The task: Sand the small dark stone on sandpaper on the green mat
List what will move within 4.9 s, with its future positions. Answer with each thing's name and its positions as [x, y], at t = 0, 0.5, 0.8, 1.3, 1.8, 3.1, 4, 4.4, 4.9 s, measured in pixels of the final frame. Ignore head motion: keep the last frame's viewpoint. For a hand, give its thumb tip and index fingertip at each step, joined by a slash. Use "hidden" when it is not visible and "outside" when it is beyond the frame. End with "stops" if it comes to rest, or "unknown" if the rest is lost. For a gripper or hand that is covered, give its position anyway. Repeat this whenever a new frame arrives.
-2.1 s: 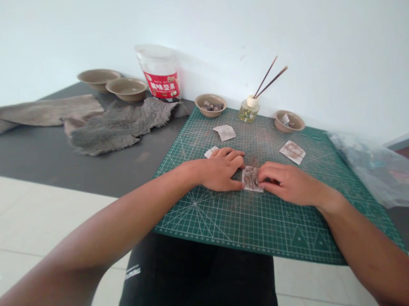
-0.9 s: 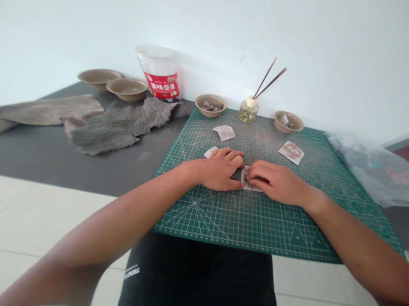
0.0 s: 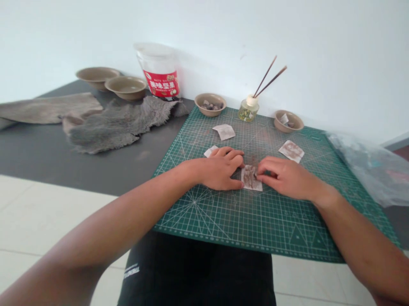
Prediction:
small dark stone: [256, 173] [246, 177] [248, 180] [250, 168] [254, 172] [249, 172] [254, 170] [255, 171] [251, 182]

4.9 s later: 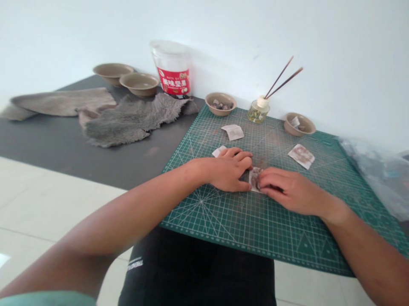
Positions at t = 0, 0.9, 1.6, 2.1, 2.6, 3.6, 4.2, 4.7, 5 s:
small dark stone: [258, 184] [259, 169] [257, 169] [264, 185] [255, 174] [256, 184] [263, 175] [255, 181] [256, 184]
right hand: [263, 186]/[259, 187] [264, 177]/[260, 178] [263, 178]/[259, 179] [264, 185]/[263, 186] [263, 179]/[262, 180] [262, 185]/[261, 186] [264, 179]/[262, 181] [263, 182]/[262, 184] [262, 183]/[262, 185]

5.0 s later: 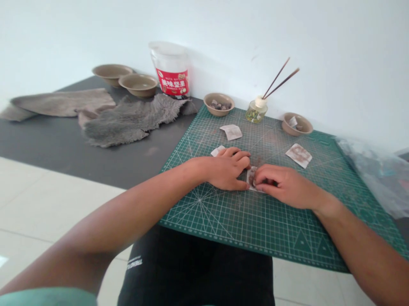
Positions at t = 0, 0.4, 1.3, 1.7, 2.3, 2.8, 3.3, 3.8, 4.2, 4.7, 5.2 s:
small dark stone: [254, 183] [253, 181] [275, 157] [282, 155] [278, 161] [287, 155] [295, 150] [302, 142] [300, 142] hidden hidden
small brown-stained sandpaper square: [254, 179] [253, 179] [259, 182] [259, 182] [259, 182] [259, 182] [259, 182] [260, 176] [266, 157] [230, 130] [229, 132]
wider brown-stained sandpaper piece: [298, 156] [298, 156] [298, 156] [298, 156] [298, 156] [298, 156] [298, 156] [298, 156] [298, 156] [298, 156] [285, 165]
left hand: [249, 188]/[247, 170] [249, 188]/[248, 170] [273, 169]/[267, 158] [278, 160]/[274, 153] [284, 173]/[282, 165] [287, 168]/[280, 173] [277, 164]/[282, 144] [258, 190]/[270, 157] [254, 164]/[281, 142] [233, 139]/[232, 108] [237, 140]/[238, 110]
right hand: [260, 182]/[260, 184] [260, 182]/[259, 184] [281, 159]/[279, 150] [291, 155]/[290, 150] [286, 165]/[280, 150] [283, 169]/[272, 157] [302, 152]/[289, 140] [310, 144]/[302, 136] [309, 144]/[306, 136] [312, 144]/[310, 137] unknown

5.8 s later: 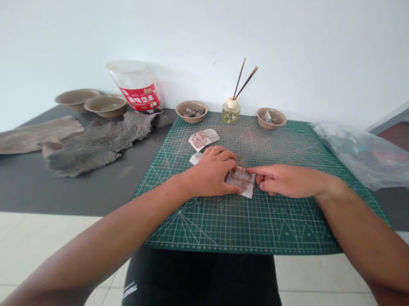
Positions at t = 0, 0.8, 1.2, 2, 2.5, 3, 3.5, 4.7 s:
wider brown-stained sandpaper piece: [241, 181] [234, 188] [230, 177] [232, 180] [228, 181] [231, 181] [229, 181] [228, 185]
left hand: [241, 191]/[236, 173] [232, 200]/[234, 181] [228, 186]/[226, 172] [225, 188]/[223, 174] [224, 190]/[223, 176] [224, 190]/[221, 175] [224, 190]/[223, 176] [223, 192]/[224, 177]
right hand: [262, 186]/[241, 180] [236, 184]/[237, 181] [236, 184]/[236, 182] [235, 179]/[237, 181] [234, 184]/[237, 187] [235, 180]/[238, 183] [235, 180]/[238, 183] [236, 185]/[238, 188]

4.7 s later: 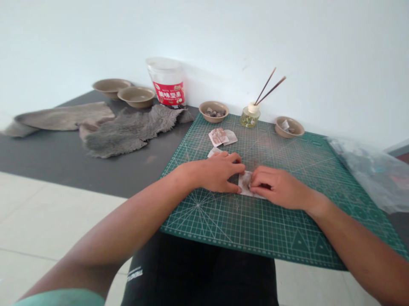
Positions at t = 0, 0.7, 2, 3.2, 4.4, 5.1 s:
small dark stone: [250, 186] [245, 182] [247, 178] [251, 190] [246, 179] [248, 175]

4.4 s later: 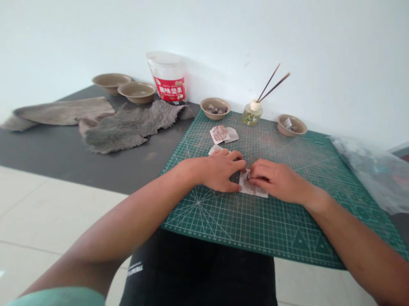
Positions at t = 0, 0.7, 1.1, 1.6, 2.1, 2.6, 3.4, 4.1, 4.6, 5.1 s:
small dark stone: [249, 178] [250, 174] [255, 172] [248, 185] [252, 174] [252, 174] [253, 175] [253, 175] [255, 174] [256, 182]
left hand: [241, 191]/[242, 175] [241, 190]/[242, 174] [241, 190]/[243, 174] [241, 190]/[242, 174] [241, 190]/[240, 175] [257, 147]/[255, 150] [253, 170]/[250, 167] [247, 174]/[246, 171] [247, 185]/[248, 172] [246, 189]/[247, 176]
right hand: [254, 185]/[254, 188] [254, 181]/[254, 186] [255, 180]/[254, 183] [254, 185]/[254, 188] [255, 178]/[256, 181] [255, 178]/[256, 181] [255, 177]/[256, 180] [256, 177]/[259, 180] [258, 177]/[260, 181] [259, 183]/[261, 187]

